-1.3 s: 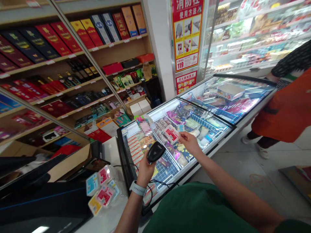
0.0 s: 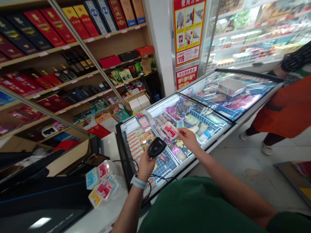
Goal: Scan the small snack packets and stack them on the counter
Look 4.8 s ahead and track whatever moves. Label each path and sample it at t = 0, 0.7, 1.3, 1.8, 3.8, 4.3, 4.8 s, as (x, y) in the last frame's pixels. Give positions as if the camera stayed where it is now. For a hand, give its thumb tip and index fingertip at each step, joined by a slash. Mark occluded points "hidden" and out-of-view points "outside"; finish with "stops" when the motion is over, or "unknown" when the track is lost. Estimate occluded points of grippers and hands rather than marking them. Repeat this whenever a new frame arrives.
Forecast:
black handheld barcode scanner: (156, 148) (156, 147) (155, 148) (152, 151) (145, 154) (150, 149) (149, 149)
small red-label snack packet: (170, 131) (169, 131) (168, 131) (159, 136) (104, 170) stops
left hand: (155, 156)/(154, 145) (155, 155)/(154, 145) (154, 155)/(153, 146) (151, 161)/(150, 150) (145, 162)/(142, 152) (151, 157)/(148, 147) (149, 157)/(145, 147)
right hand: (177, 133)/(175, 131) (176, 133)/(175, 131) (174, 133)/(173, 131) (164, 138)/(165, 137) (149, 155)/(151, 158) (173, 143)/(172, 145) (171, 133)/(172, 127)

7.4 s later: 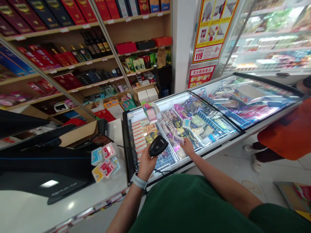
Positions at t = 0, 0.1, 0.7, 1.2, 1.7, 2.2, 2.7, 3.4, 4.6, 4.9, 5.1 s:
small purple-label snack packet: (178, 139) (179, 139) (180, 138) (179, 136) (179, 134) (182, 137) (181, 130) (177, 125) stops
right hand: (182, 143)/(182, 142) (182, 142)/(182, 140) (182, 138)/(182, 135) (182, 140)/(182, 134) (181, 139)/(180, 136) (188, 141)/(186, 138) (186, 132)/(185, 132) (182, 127)/(183, 126) stops

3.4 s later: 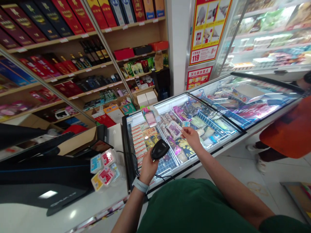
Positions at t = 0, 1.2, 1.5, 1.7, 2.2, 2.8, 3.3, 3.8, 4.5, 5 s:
black handheld barcode scanner: (160, 150) (159, 148) (159, 148) (159, 148) (159, 148) (158, 147) (158, 146) (156, 146) (154, 148) (149, 154)
small purple-label snack packet: (174, 129) (173, 129) (173, 130) (173, 130) (173, 130) (172, 129) (171, 129) (170, 130) (163, 135) (143, 144)
left hand: (158, 158)/(158, 148) (157, 156)/(157, 147) (158, 156)/(158, 147) (158, 156)/(157, 146) (157, 156)/(157, 146) (157, 155)/(156, 145) (156, 155)/(155, 145) (155, 155)/(155, 145) (152, 157)/(152, 146) (147, 164)/(147, 151)
right hand: (181, 130)/(182, 129) (179, 130)/(180, 130) (179, 131)/(180, 130) (179, 130)/(180, 130) (179, 131)/(179, 130) (178, 130)/(179, 130) (177, 131)/(178, 130) (176, 130)/(177, 130) (168, 139)/(170, 138) (148, 145)/(150, 146)

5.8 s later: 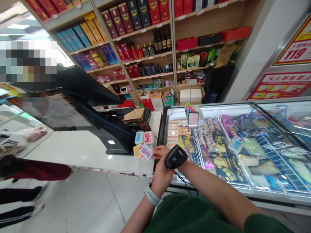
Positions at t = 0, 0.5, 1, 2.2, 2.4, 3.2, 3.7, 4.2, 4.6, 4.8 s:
black handheld barcode scanner: (176, 157) (178, 156) (195, 156) (209, 155) (205, 154) (202, 152) (198, 150) (199, 152) stops
small blue-label snack packet: (236, 145) (236, 145) (236, 145) (236, 145) (236, 145) (239, 143) (234, 141) (234, 148) (232, 148) (229, 149)
left hand: (175, 165)/(174, 153) (176, 164)/(176, 151) (193, 163)/(194, 151) (206, 161)/(206, 150) (204, 160)/(201, 149) (199, 157)/(198, 148) (196, 156)/(195, 146) (196, 159)/(197, 147) stops

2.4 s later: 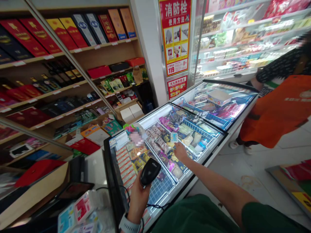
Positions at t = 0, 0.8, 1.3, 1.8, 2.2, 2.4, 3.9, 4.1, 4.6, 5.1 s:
black handheld barcode scanner: (150, 172) (147, 172) (143, 173) (145, 174) stops
small blue-label snack packet: (174, 137) (174, 136) (172, 136) (175, 141) (173, 142) (172, 144) (170, 146) (167, 144) (162, 144) (160, 147)
left hand: (151, 180)/(146, 169) (147, 181)/(143, 170) (144, 182)/(139, 171) (145, 185)/(141, 171) (144, 188)/(140, 174) stops
right hand: (175, 150)/(175, 144) (173, 146)/(172, 139) (173, 140)/(172, 132) (176, 145)/(176, 135) (177, 147)/(177, 138) (177, 148)/(178, 142) (174, 151)/(176, 149) (172, 149)/(173, 146) (169, 149)/(169, 146) (167, 151)/(167, 148)

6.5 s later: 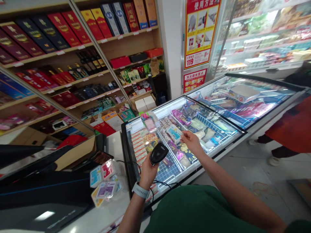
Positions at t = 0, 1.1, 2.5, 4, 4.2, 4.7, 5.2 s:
black handheld barcode scanner: (159, 153) (159, 153) (159, 153) (157, 156) (155, 158) (142, 171) (131, 185)
small blue-label snack packet: (174, 133) (175, 133) (176, 134) (173, 136) (168, 140) (131, 156) (104, 168)
left hand: (159, 161)/(157, 151) (159, 161)/(157, 151) (158, 161)/(157, 151) (157, 163)/(155, 153) (156, 167)/(153, 155) (144, 181)/(139, 168) (134, 194)/(129, 181)
right hand: (181, 135)/(181, 134) (182, 135)/(182, 134) (182, 136)/(181, 135) (179, 137)/(180, 136) (173, 139)/(174, 138) (138, 156)/(137, 154) (115, 168)/(110, 167)

